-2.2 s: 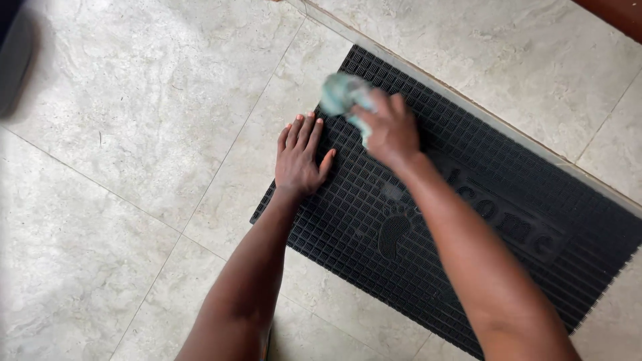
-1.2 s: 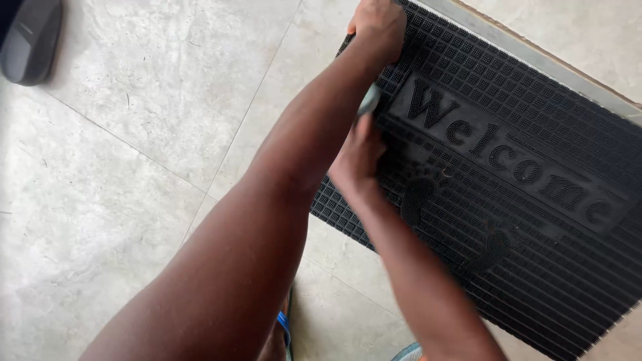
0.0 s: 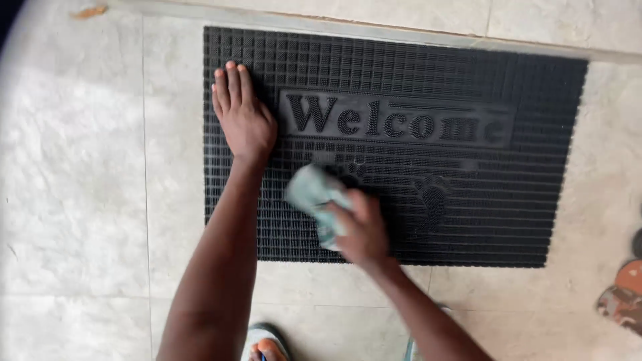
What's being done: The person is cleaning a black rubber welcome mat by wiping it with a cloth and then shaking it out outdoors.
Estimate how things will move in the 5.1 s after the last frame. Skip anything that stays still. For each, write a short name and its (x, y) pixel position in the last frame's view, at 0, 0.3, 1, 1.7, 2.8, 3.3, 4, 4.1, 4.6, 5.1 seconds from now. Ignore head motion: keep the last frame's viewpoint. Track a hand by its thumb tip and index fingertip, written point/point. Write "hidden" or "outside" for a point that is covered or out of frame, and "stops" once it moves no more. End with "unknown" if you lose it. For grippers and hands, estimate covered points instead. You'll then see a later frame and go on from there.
teal and white striped cloth: (316, 199) (567, 204) (590, 233) (574, 218) (492, 175) (592, 143) (495, 78) (556, 66) (357, 68) (607, 122)
left hand: (250, 96)/(234, 63) (272, 99)/(254, 67) (346, 127)/(313, 104) (344, 127)/(311, 104) (342, 130)/(310, 105) (335, 130)/(302, 104) (333, 131)/(299, 105) (332, 131)/(298, 105) (321, 127)/(290, 102) (387, 112)/(354, 87)
right hand: (339, 222)/(332, 200) (522, 212)/(540, 199) (538, 241)/(569, 235) (544, 238)/(572, 222) (448, 208)/(462, 182) (549, 163)/(568, 141) (502, 113)/(489, 81) (543, 119)/(535, 85) (375, 116)/(357, 102) (585, 157)/(605, 127)

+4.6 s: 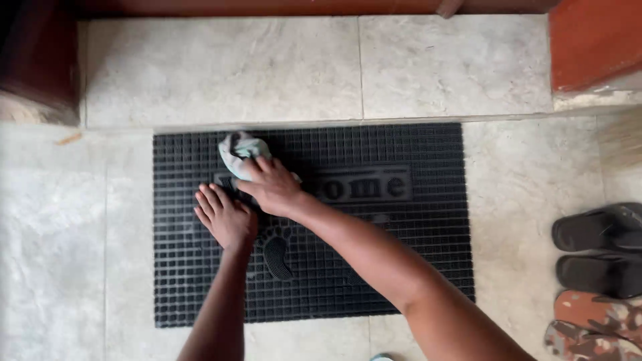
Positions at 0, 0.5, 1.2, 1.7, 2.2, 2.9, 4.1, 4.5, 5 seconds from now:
teal and white striped cloth: (242, 154) (468, 169) (454, 143) (448, 272) (431, 151) (229, 156) (184, 167) (214, 256) (207, 245)
left hand: (237, 200)/(210, 184) (290, 182)/(260, 167) (405, 191)/(380, 154) (402, 188)/(378, 151) (394, 163)/(384, 137) (241, 177)/(224, 159) (192, 195)/(171, 159) (233, 280)/(196, 249) (224, 246)/(184, 224)
right hand: (265, 187)/(247, 178) (464, 198)/(468, 173) (457, 145)/(470, 120) (446, 299)/(446, 265) (427, 157)/(441, 130) (452, 182)/(455, 166) (446, 180)/(447, 168) (452, 171)/(450, 163) (331, 222)/(334, 189)

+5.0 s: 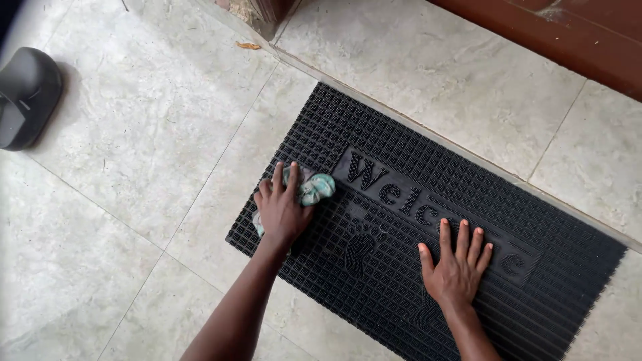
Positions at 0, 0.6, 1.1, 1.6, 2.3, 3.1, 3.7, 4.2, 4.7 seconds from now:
teal and white striped cloth: (302, 191) (391, 185) (266, 223) (452, 231) (387, 193) (458, 217) (500, 238) (464, 219) (603, 246)
left hand: (314, 200)/(296, 160) (398, 198)/(417, 184) (277, 225)/(263, 198) (445, 255)/(430, 210) (331, 220)/(327, 157) (338, 216)/(332, 152) (345, 216)/(339, 153) (398, 211)/(396, 165) (431, 202)/(423, 162)
right hand: (421, 246)/(445, 219) (419, 244)/(443, 218) (421, 244)/(446, 219) (474, 242)/(478, 212) (377, 206)/(368, 185) (454, 237)/(459, 212) (494, 261)/(495, 239) (433, 228)/(433, 206) (562, 232)/(586, 218)

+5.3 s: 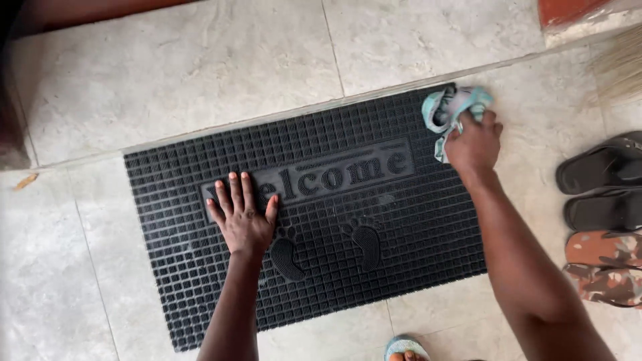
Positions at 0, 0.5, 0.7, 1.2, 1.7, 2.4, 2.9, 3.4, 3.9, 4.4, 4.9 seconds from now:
teal and white striped cloth: (453, 112) (351, 138) (352, 134) (321, 189) (369, 171) (380, 171) (352, 210) (339, 158) (348, 170) (306, 151) (302, 132)
left hand: (275, 196)/(241, 173) (275, 198)/(243, 175) (276, 198)/(243, 175) (279, 202)/(247, 176) (274, 194)/(241, 172) (272, 197)/(240, 174) (269, 203)/(240, 177) (267, 206)/(242, 180) (192, 213)/(165, 204) (185, 218)/(157, 203) (180, 219)/(152, 204)
right hand: (441, 134)/(443, 114) (348, 182)/(338, 163) (348, 180)/(340, 164) (317, 216)/(309, 203) (349, 218)/(351, 186) (375, 204)/(374, 182) (396, 219)/(365, 176) (339, 185)/(342, 169) (333, 179)/(351, 141) (316, 183)/(302, 152) (282, 151)/(286, 115)

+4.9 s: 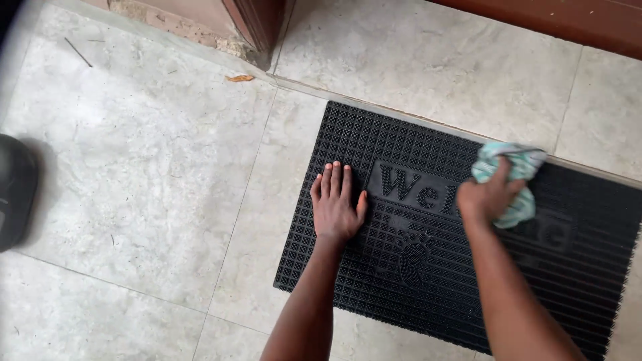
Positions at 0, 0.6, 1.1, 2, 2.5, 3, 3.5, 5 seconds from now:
teal and white striped cloth: (507, 175) (539, 177) (348, 167) (344, 166) (310, 189) (333, 244) (384, 231) (496, 317)
left hand: (360, 191)/(341, 164) (356, 195)/(334, 166) (342, 195)/(327, 170) (304, 157)/(307, 152) (318, 153)/(318, 150) (325, 191)/(317, 161) (328, 191)/(319, 150) (382, 251)/(350, 204)
right hand: (469, 180)/(499, 153) (530, 215)/(530, 185) (343, 199)/(340, 177) (330, 204)/(323, 180) (309, 214)/(302, 210) (356, 273)/(345, 257) (363, 262)/(364, 236) (450, 332)/(468, 309)

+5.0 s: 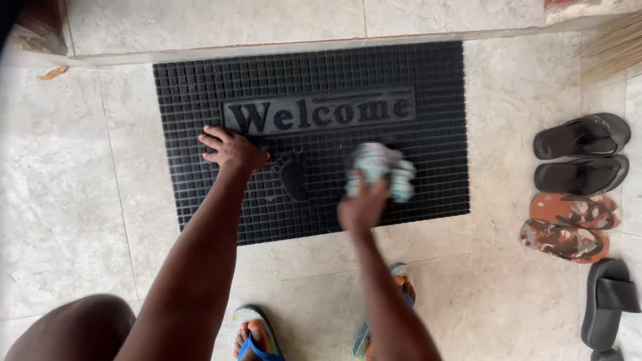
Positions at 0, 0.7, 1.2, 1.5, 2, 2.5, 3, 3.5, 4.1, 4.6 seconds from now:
teal and white striped cloth: (379, 170) (406, 93) (479, 82) (346, 35) (489, 51) (421, 142) (457, 156) (307, 174) (427, 79) (418, 55)
left hand: (267, 157)/(221, 127) (314, 101)/(292, 71) (317, 76)/(307, 50) (320, 80)/(307, 54) (323, 76)/(310, 50) (322, 78)/(307, 53) (321, 83)/(305, 58) (320, 82)/(305, 58) (312, 85)/(298, 56) (272, 83)/(262, 58)
right hand: (351, 199)/(356, 174) (380, 125)/(390, 99) (454, 90)/(469, 77) (329, 75)/(330, 50) (471, 89)/(474, 60) (388, 168)/(407, 141) (442, 173)/(450, 166) (299, 198)/(298, 186) (404, 110)/(412, 80) (416, 82)/(421, 58)

